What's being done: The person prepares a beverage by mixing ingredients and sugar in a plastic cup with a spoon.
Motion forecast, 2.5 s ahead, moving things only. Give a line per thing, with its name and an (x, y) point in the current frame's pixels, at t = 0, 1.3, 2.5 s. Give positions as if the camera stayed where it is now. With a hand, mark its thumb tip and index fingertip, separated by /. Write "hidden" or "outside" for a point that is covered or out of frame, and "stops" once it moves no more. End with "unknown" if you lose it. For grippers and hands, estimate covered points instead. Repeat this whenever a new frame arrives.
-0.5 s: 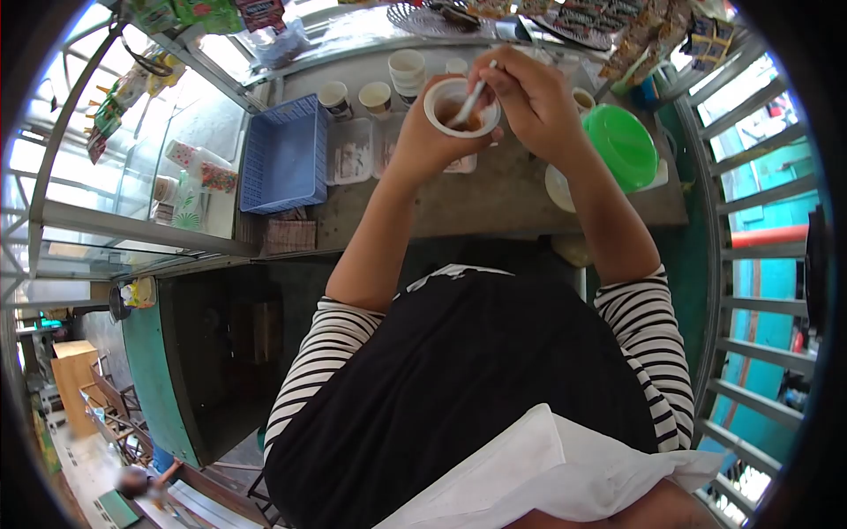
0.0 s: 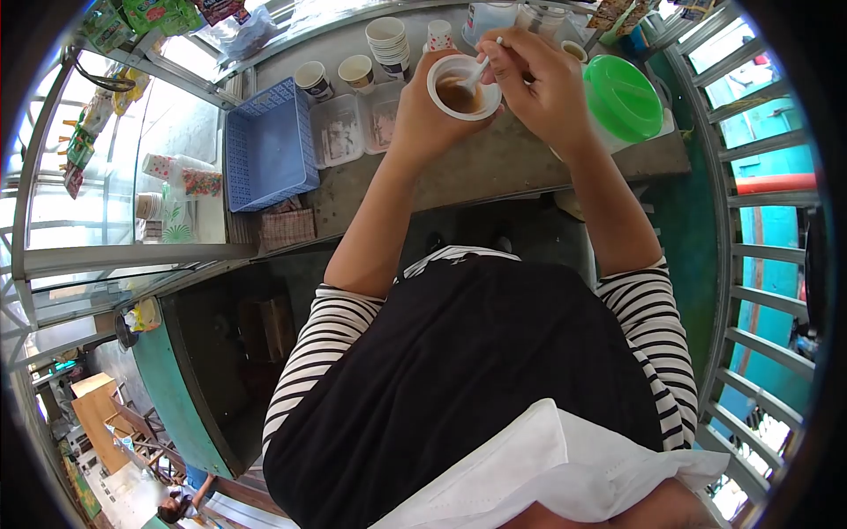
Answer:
white cup with brown drink: (463, 89) (508, 138) (508, 140)
small white plastic stirring spoon: (476, 73) (524, 135) (515, 148)
clear pitcher with green lid: (615, 107) (600, 109) (587, 125)
left hand: (500, 113)/(460, 59) (535, 148)/(504, 121) (524, 148)/(503, 126)
right hand: (489, 47)/(483, 45) (657, 116)/(647, 110) (595, 118)/(606, 94)

